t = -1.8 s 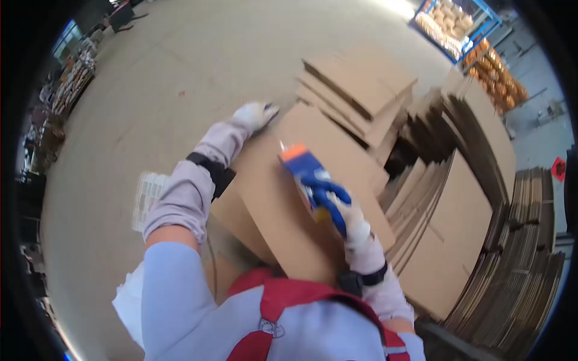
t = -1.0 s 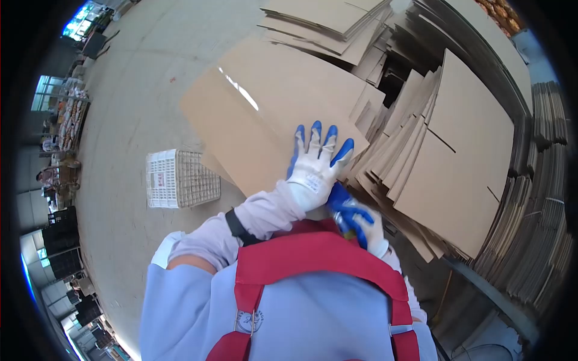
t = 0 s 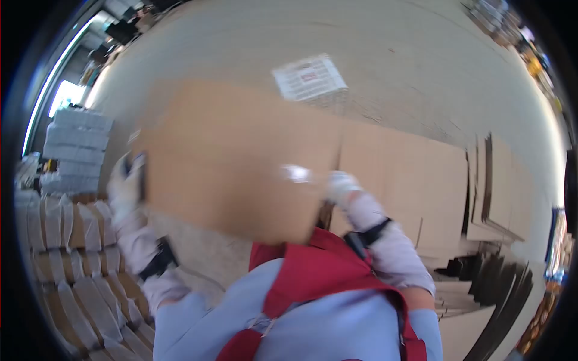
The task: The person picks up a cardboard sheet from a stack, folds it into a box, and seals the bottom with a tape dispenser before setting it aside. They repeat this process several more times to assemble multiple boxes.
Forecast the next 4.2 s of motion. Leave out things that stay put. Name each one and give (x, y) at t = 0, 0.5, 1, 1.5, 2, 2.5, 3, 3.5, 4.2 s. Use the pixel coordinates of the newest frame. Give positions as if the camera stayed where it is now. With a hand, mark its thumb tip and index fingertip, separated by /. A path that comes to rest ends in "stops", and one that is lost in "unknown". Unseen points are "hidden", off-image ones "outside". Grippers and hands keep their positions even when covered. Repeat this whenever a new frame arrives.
blue and orange tape dispenser: (393, 249) (388, 225) (378, 259) (448, 228) (464, 275) (490, 308) (496, 266) (498, 256) (474, 231)
brown cardboard box: (402, 185) (402, 185) (413, 181) (469, 234) (452, 256) (492, 288) (460, 313) (465, 238) (453, 224)
left hand: (138, 157)/(127, 156) (345, 141)/(346, 114) (328, 169)/(323, 146) (348, 243)/(379, 227) (482, 226)/(504, 243) (443, 231)/(454, 232) (388, 291)/(384, 275) (496, 178)/(505, 164) (490, 147)/(495, 131)
right hand: (322, 196)/(326, 195) (388, 229)/(388, 221) (380, 266)/(378, 260) (442, 238)/(446, 230) (451, 266)/(455, 266) (485, 305)/(482, 304) (487, 263)/(484, 262) (489, 252)/(488, 251) (451, 231)/(456, 223)

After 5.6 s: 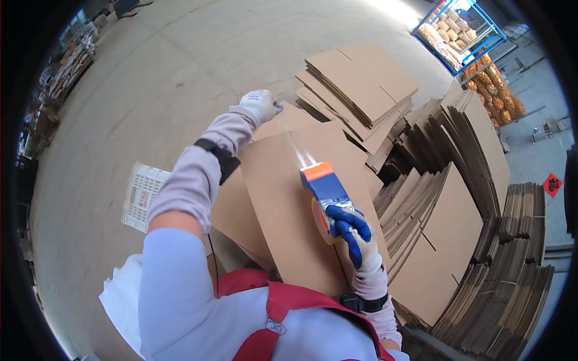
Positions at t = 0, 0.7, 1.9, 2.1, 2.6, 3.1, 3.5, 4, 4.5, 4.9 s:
blue and orange tape dispenser: (326, 194) (359, 300) (364, 268) (335, 280) (237, 308) (341, 270) (327, 253) (391, 245) (402, 254) (441, 218)
brown cardboard box: (307, 203) (314, 231) (298, 215) (211, 262) outside hidden hidden hidden hidden hidden
brown cardboard box: (235, 212) (235, 212) (235, 212) (235, 212) (235, 212) (285, 191) (289, 209) (364, 249) (377, 226) (386, 266)
left hand: (282, 112)/(274, 110) (325, 137)/(308, 119) (224, 181)/(205, 174) (139, 303)/(133, 300) outside/(138, 358) (231, 225)/(210, 206) (233, 265)/(229, 257) (342, 292)/(354, 272) (360, 213)/(384, 201) (328, 350)/(328, 329)
right hand: (340, 223)/(332, 214) (372, 329)/(364, 320) (353, 251)/(347, 246) (312, 223)/(308, 222) (243, 313)/(241, 311) (344, 270)/(340, 265) (333, 262)/(329, 253) (372, 266)/(378, 249) (394, 259)/(396, 249) (428, 231)/(426, 224)

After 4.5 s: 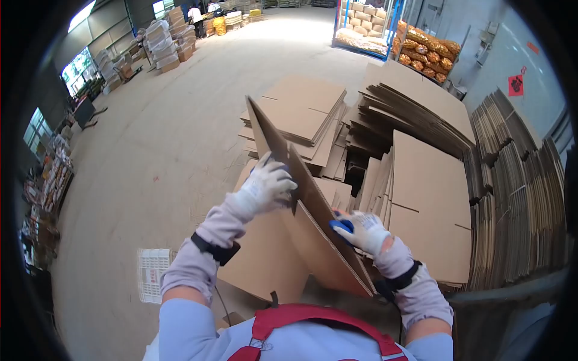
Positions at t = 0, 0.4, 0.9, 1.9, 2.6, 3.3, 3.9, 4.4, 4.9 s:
blue and orange tape dispenser: (343, 220) (361, 171) (325, 176) (290, 194) (258, 213) (255, 208) (347, 293) (349, 294) (331, 278)
brown cardboard box: (307, 208) (293, 220) (275, 230) (279, 236) (284, 239) (281, 234) (290, 249) (283, 248) (283, 239)
left hand: (285, 203)/(295, 184) (290, 323)/(289, 305) (296, 274)/(282, 268) (242, 172)/(231, 157) (247, 197)/(244, 212) (230, 189)/(228, 189) (253, 174)/(239, 171) (339, 271)/(348, 248) (229, 187)/(212, 181)
right hand: (334, 226)/(339, 220) (352, 188)/(353, 185) (318, 193)/(320, 189) (292, 223)/(285, 216) (272, 236)/(268, 230) (268, 221)/(262, 218) (371, 313)/(362, 308) (352, 291)/(345, 287) (333, 276)/(334, 275)

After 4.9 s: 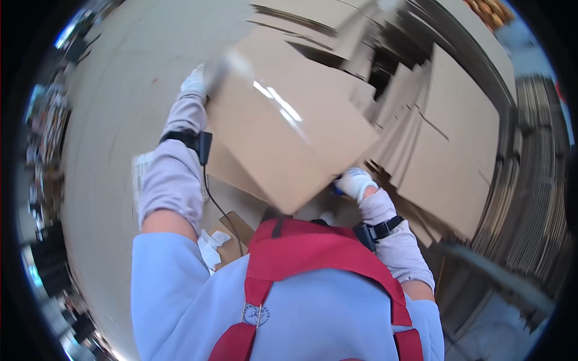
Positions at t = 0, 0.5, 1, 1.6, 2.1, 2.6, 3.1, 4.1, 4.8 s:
blue and orange tape dispenser: (340, 187) (300, 189) (261, 191) (327, 198) (305, 126) (358, 119) (406, 73) (348, 60) (307, 74)
brown cardboard box: (289, 131) (194, 283) hidden hidden hidden hidden hidden hidden hidden
brown cardboard box: (321, 81) (321, 81) (321, 81) (265, 127) (280, 120) (324, 128) (319, 110) (283, 117) (271, 123)
left hand: (226, 67)/(207, 63) (160, 333)/(161, 337) (183, 211)/(170, 206) (237, 195)/(220, 193) (281, 229)/(280, 201) (303, 88)/(333, 60) (276, 242)/(272, 212) (241, 52)/(230, 43) (222, 49)/(208, 37)
right hand: (342, 185)/(343, 183) (256, 209)/(258, 204) (260, 194)/(257, 192) (332, 199)/(327, 194) (308, 146)/(305, 132) (339, 141)/(350, 134) (392, 85)/(398, 86) (331, 77)/(338, 77) (297, 110)/(290, 99)

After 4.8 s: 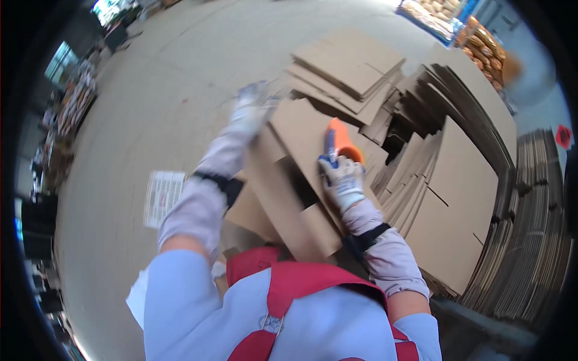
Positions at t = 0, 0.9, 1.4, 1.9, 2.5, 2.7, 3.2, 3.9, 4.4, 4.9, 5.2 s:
blue and orange tape dispenser: (340, 144) (292, 156) (289, 147) (314, 185) (364, 268) (349, 275) (361, 239) (232, 263) (334, 223) (305, 181) (355, 189)
brown cardboard box: (303, 180) (285, 172) (298, 175) (312, 198) (318, 203) (321, 191) (302, 185) (199, 342) hidden hidden hidden
brown cardboard box: (248, 212) (248, 212) (248, 212) (248, 212) (248, 212) (248, 212) (248, 212) (248, 212) (271, 164) (254, 187) (303, 190)
left hand: (273, 105)/(260, 88) (282, 137)/(280, 151) (263, 119)/(258, 120) (298, 120)/(283, 110) (356, 246)/(375, 223) (355, 241)/(374, 219) (237, 141)/(222, 139) (127, 311)/(114, 307) (242, 212)/(221, 202) (236, 254)/(234, 241) (327, 281)/(338, 249)
right hand: (328, 175)/(324, 164) (305, 188)/(300, 179) (302, 163)/(297, 157) (334, 216)/(326, 208) (368, 273)/(362, 266) (349, 269)/(343, 265) (345, 226)/(349, 224) (241, 271)/(243, 271) (338, 228)/(332, 223) (313, 193)/(310, 184) (338, 201)/(343, 193)

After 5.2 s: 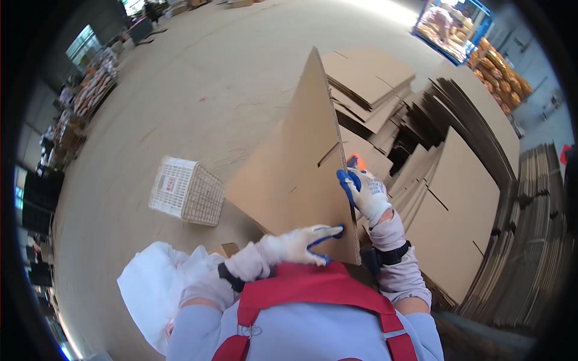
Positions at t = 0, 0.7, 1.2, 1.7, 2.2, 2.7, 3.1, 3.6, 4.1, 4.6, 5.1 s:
blue and orange tape dispenser: (355, 169) (352, 162) (386, 139) (377, 138) (379, 134) (343, 140) (314, 117) (291, 140) (291, 128) (302, 152) (349, 252)
brown cardboard box: (307, 171) (312, 167) (314, 162) (305, 164) (311, 172) (297, 173) (304, 189) (304, 180) (300, 176) (311, 190) (303, 190)
left hand: (322, 257)/(336, 225) (303, 145)/(327, 120) (355, 264)/(352, 238) (324, 180)/(323, 165) (276, 119)/(273, 115) (268, 104)/(261, 88) (300, 106)/(290, 104) (288, 123)/(279, 136) (275, 104)/(272, 104) (296, 107)/(288, 108) (325, 160)/(324, 134)
right hand: (339, 177)/(343, 174) (342, 170)/(352, 174) (368, 146)/(372, 148) (358, 148)/(365, 151) (357, 141)/(363, 147) (332, 167)/(327, 158) (321, 150)/(318, 138) (301, 167)/(296, 163) (297, 148)/(294, 143) (317, 179)/(311, 174) (355, 269)/(350, 263)

